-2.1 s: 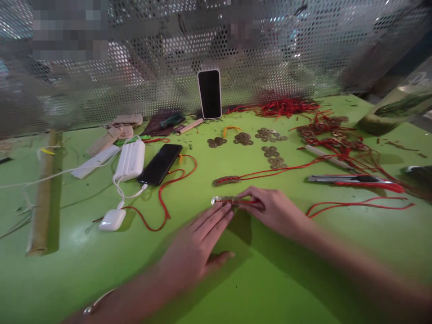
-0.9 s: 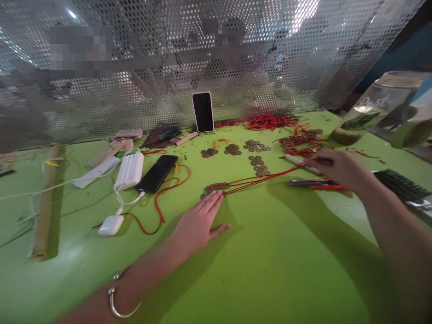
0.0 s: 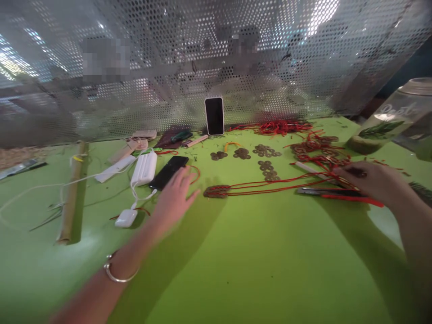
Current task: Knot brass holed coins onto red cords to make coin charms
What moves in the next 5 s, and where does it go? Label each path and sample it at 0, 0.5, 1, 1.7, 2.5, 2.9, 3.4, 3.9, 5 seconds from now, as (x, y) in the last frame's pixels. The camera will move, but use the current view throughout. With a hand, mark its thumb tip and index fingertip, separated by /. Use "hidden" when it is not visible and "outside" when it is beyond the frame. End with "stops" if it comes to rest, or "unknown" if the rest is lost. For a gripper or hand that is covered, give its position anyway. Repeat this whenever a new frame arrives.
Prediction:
loose red cord: (196, 176) (196, 176) (168, 201) (189, 259) (271, 236) (256, 236) (249, 238) (247, 236) (260, 220)
left hand: (198, 190)/(195, 175) (177, 182)/(168, 164) (162, 171)/(151, 159) (169, 180)/(160, 165) (188, 193)/(192, 191) (237, 271)/(236, 261) (225, 235)/(225, 229) (223, 233)/(226, 221) (227, 236)/(227, 228)
right hand: (334, 174)/(340, 174) (331, 162)/(332, 156) (187, 200)/(179, 202) outside (314, 221)/(313, 220) (276, 227)/(266, 224) (250, 223)/(246, 225) (252, 222)/(251, 221) (248, 231)/(246, 236)

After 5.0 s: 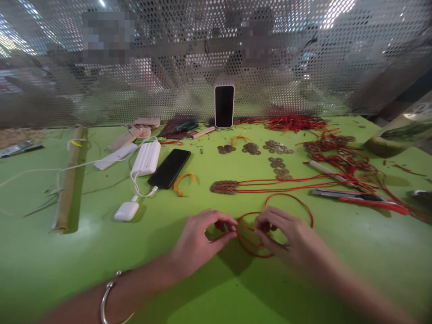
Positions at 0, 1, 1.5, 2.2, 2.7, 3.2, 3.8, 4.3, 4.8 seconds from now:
loose red cord: (273, 221) (277, 217) (278, 214) (261, 222) (295, 183) (290, 190) (293, 223) (328, 209) (329, 210)
left hand: (236, 235)/(237, 227) (237, 238)/(238, 233) (240, 243)/(242, 242) (218, 213)/(219, 213) (193, 186)/(193, 187) (197, 196)/(197, 199) (283, 206)/(280, 202) (280, 190)/(275, 177) (273, 178)/(270, 179)
right hand: (259, 230)/(256, 236) (249, 238)/(245, 240) (248, 240)/(243, 242) (269, 220)/(269, 231) unknown

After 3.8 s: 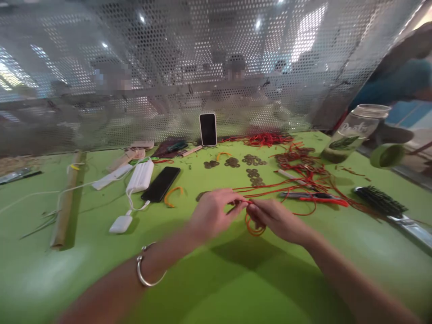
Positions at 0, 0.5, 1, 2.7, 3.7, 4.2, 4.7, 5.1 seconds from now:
loose red cord: (256, 219) (295, 210) (296, 210) (299, 232) (301, 217) (298, 231) (302, 235) (270, 201)
left hand: (247, 206)/(247, 204) (256, 196)/(252, 186) (250, 187)/(249, 188) (247, 181)/(248, 182) (254, 232)/(256, 214) (251, 306)/(277, 292) unknown
right hand: (248, 203)/(257, 222) (283, 190)/(278, 178) (278, 187)/(274, 182) (266, 201)/(251, 193) (290, 184)/(284, 190) (271, 206)/(259, 207) (268, 202)/(263, 202) (265, 196)/(267, 203)

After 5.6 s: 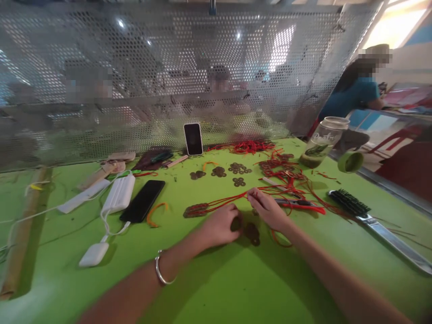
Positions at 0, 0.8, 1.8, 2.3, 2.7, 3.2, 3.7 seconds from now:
loose red cord: (277, 234) (278, 233) (278, 238) (279, 240) (260, 215) (273, 214) (276, 213)
brass holed coin: (238, 222) (246, 227) (242, 205) (244, 209) hidden hidden hidden
left hand: (241, 232)/(242, 224) (255, 235)/(257, 231) (241, 205)/(240, 203) (245, 212)/(245, 209) (247, 216)/(248, 212) (251, 219)/(252, 216) (257, 236)/(262, 232)
right hand: (247, 195)/(249, 201) (252, 195)/(253, 201) (245, 206)/(244, 212) (245, 209)/(248, 216) (245, 217)/(246, 222) (245, 222)/(254, 229) (250, 235)/(257, 240)

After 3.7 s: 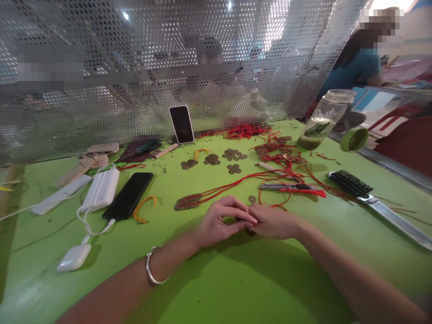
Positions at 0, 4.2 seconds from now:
loose red cord: (273, 201) (244, 202)
left hand: (253, 226)/(258, 222) (218, 199)/(215, 218)
right hand: (245, 225)/(253, 230) (232, 200)/(238, 216)

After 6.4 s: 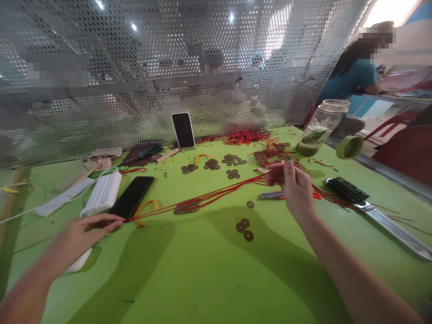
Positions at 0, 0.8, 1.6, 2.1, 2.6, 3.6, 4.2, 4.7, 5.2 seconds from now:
loose red cord: (201, 198) (216, 206) (234, 227) (239, 216) (232, 216) (234, 217) (235, 215) (234, 213) (217, 192)
brass holed coin: (127, 226) (134, 246) (180, 262) (192, 246) (194, 241) (188, 255) (182, 248) (179, 245) (148, 212)
right hand: (287, 161)/(271, 171) (305, 152)/(297, 165) (310, 163)/(299, 153) (203, 252)/(196, 239) (204, 246)/(204, 249) (203, 259)/(201, 265) (205, 243)/(201, 245) (203, 244)/(197, 243) (291, 157)/(289, 178)

